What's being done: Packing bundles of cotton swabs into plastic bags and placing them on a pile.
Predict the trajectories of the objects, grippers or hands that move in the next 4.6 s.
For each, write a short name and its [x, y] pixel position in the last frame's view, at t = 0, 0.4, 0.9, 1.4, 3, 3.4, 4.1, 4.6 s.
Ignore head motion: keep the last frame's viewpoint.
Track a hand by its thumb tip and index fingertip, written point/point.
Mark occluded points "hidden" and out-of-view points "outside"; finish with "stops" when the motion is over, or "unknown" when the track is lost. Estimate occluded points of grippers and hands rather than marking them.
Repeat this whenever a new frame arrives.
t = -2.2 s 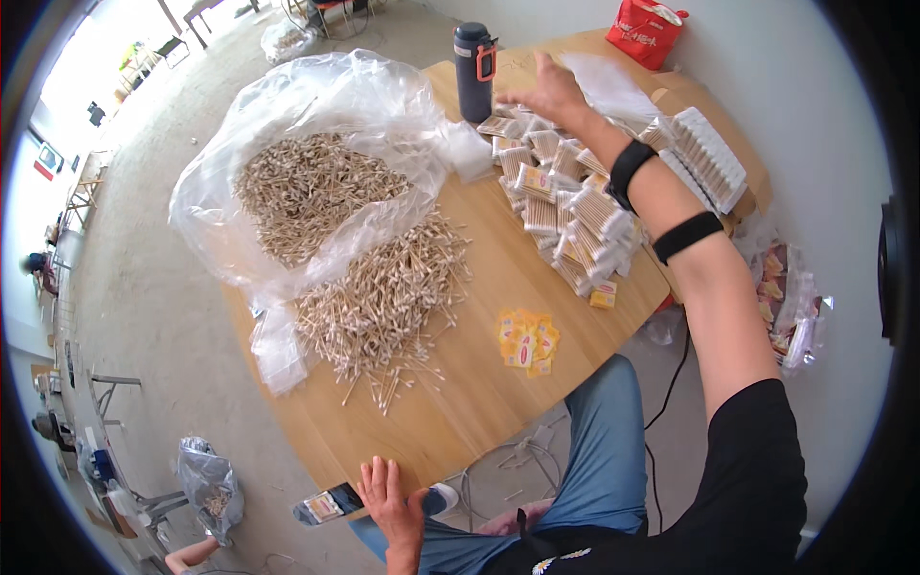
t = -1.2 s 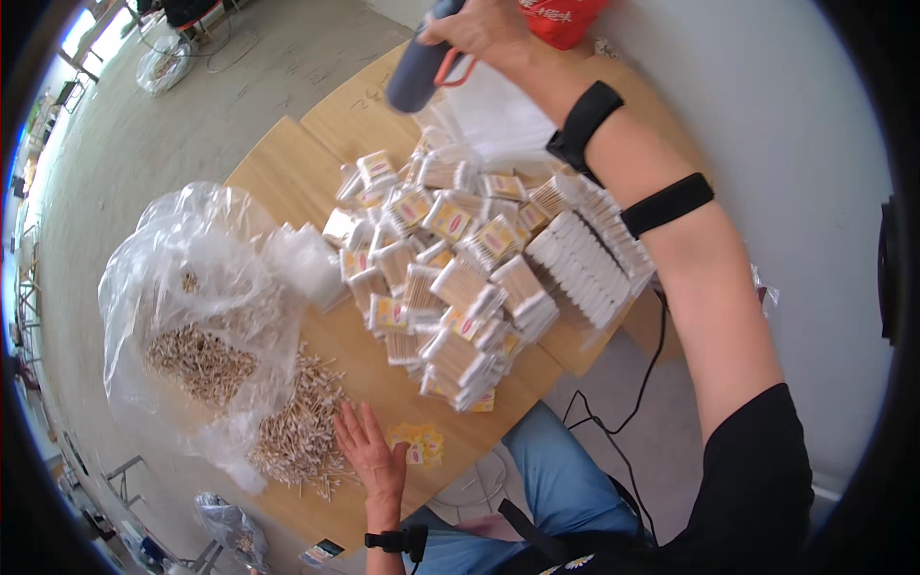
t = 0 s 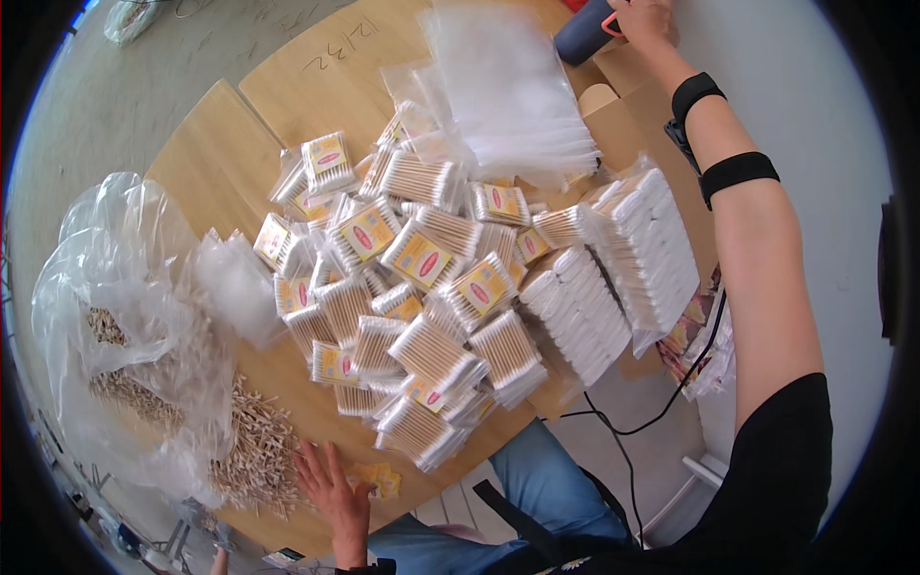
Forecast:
right hand: [612, 1]/outside [645, 36]/[657, 18] [670, 352]/[685, 353] [580, 391]/[597, 387] [360, 448]/[353, 434] outside unknown

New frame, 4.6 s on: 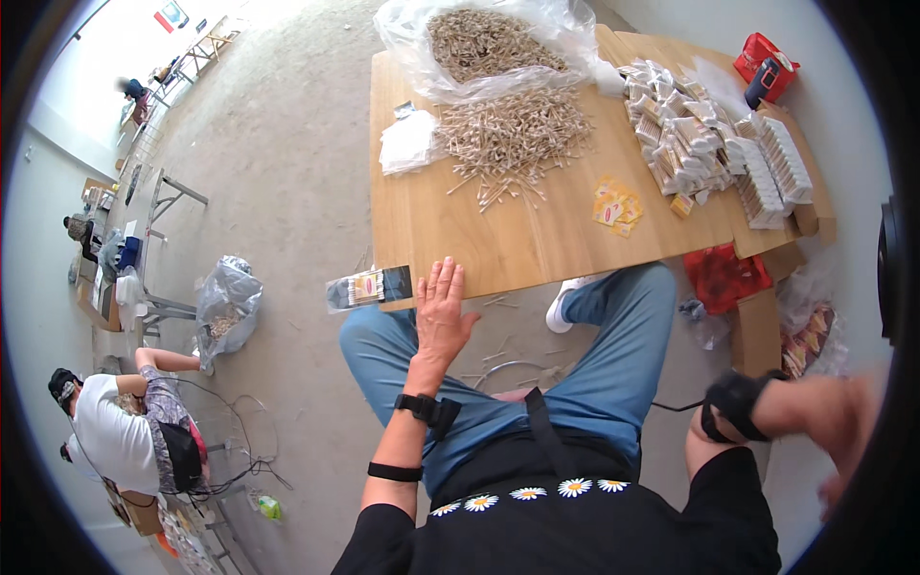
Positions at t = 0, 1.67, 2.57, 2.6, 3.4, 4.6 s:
small bunch of cotton swabs: hidden [493, 235] [487, 237] [487, 238] [480, 258] [478, 257]
right hand: [815, 489]/[806, 507] [506, 235]/[508, 235] [503, 236]/[503, 234] [503, 237]/[503, 234] [509, 199]/[507, 201] [499, 238]/[497, 234]

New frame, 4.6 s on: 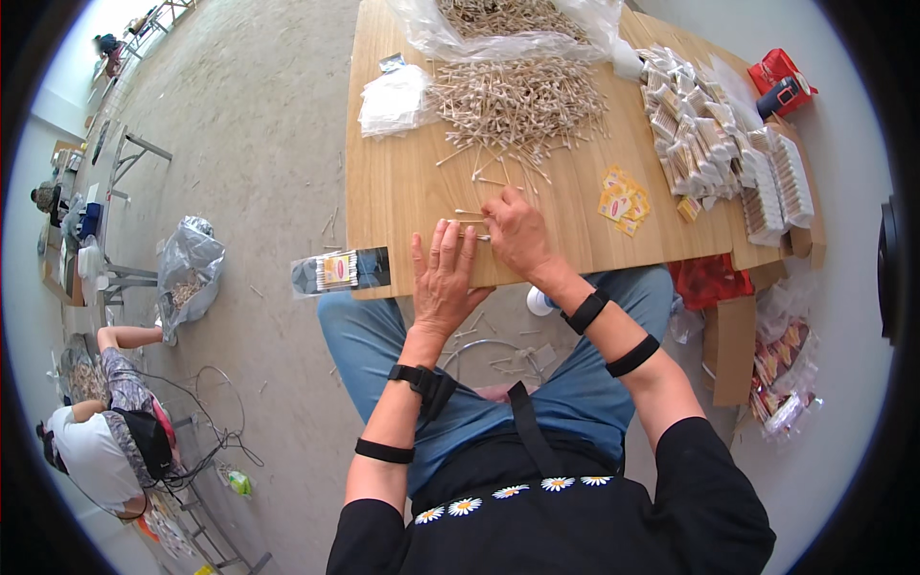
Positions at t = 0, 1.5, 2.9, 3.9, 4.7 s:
right hand: [489, 218]/[486, 214] [511, 203]/[508, 200] [537, 184]/[536, 181] [503, 206]/[502, 205] [478, 171]/[474, 160]

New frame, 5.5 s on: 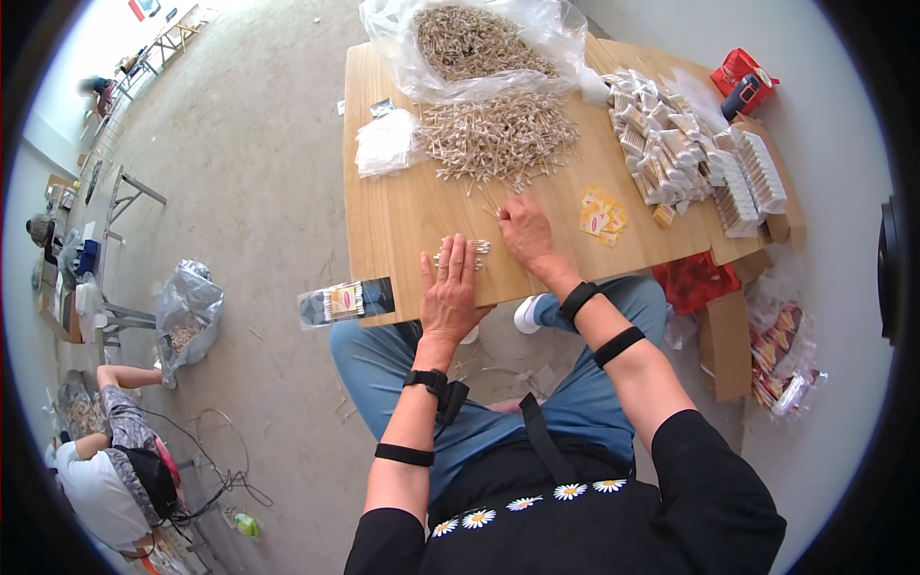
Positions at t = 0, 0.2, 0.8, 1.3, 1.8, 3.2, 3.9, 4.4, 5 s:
right hand: [503, 221]/[503, 218] [500, 222]/[498, 224] [492, 215]/[494, 212] [476, 240]/[476, 237] [486, 236]/[485, 233] stops

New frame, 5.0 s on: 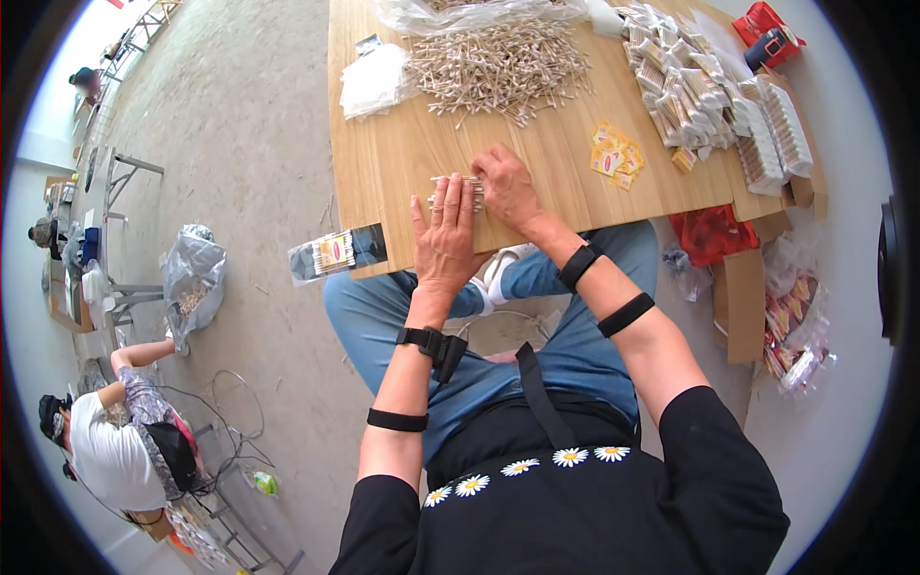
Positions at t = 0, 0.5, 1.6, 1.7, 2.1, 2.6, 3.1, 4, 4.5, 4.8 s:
left hand: [494, 251]/[469, 182] [493, 252]/[467, 181] [488, 247]/[466, 177] [483, 251]/[465, 179] [450, 277]/[416, 211] [466, 275]/[426, 211] [463, 271]/[432, 216] [472, 247]/[432, 203] [475, 236]/[433, 198] [477, 239]/[436, 203]
right hand: [481, 172]/[477, 172] [481, 165]/[478, 166] [482, 242]/[471, 176] [478, 250]/[468, 176] [476, 260]/[467, 182] [469, 259]/[467, 181] [468, 256]/[466, 183] stops

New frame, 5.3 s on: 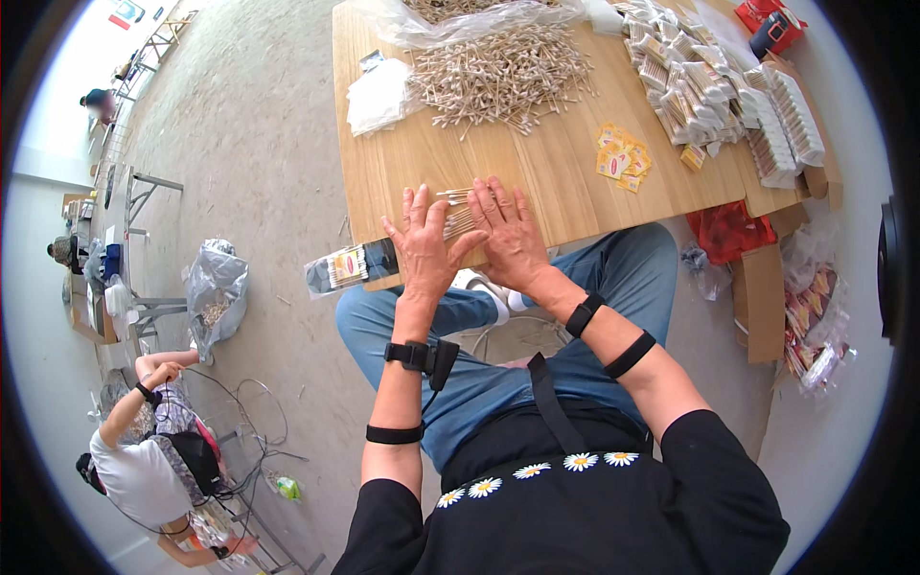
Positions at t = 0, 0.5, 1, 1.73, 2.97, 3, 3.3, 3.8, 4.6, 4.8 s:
small bunch of cotton swabs: [460, 213] [460, 212] [461, 212] [463, 214] [451, 222] [451, 223] [460, 221] [456, 224] [421, 238] [419, 240]
left hand: [486, 235]/[445, 205] [472, 224]/[439, 196] [471, 224]/[439, 198] [467, 229]/[450, 196] [460, 270]/[442, 209] [461, 271]/[444, 208] [459, 267]/[442, 204] [451, 269]/[438, 207] [438, 279]/[412, 223] [436, 281]/[413, 223]
right hand: [475, 266]/[472, 195] [478, 265]/[472, 195] [477, 263]/[473, 194] [478, 262]/[474, 194] [463, 262]/[453, 207] [464, 262]/[453, 207] [480, 269]/[470, 202] [481, 274]/[474, 200] [451, 267]/[443, 213] [449, 268]/[441, 216]

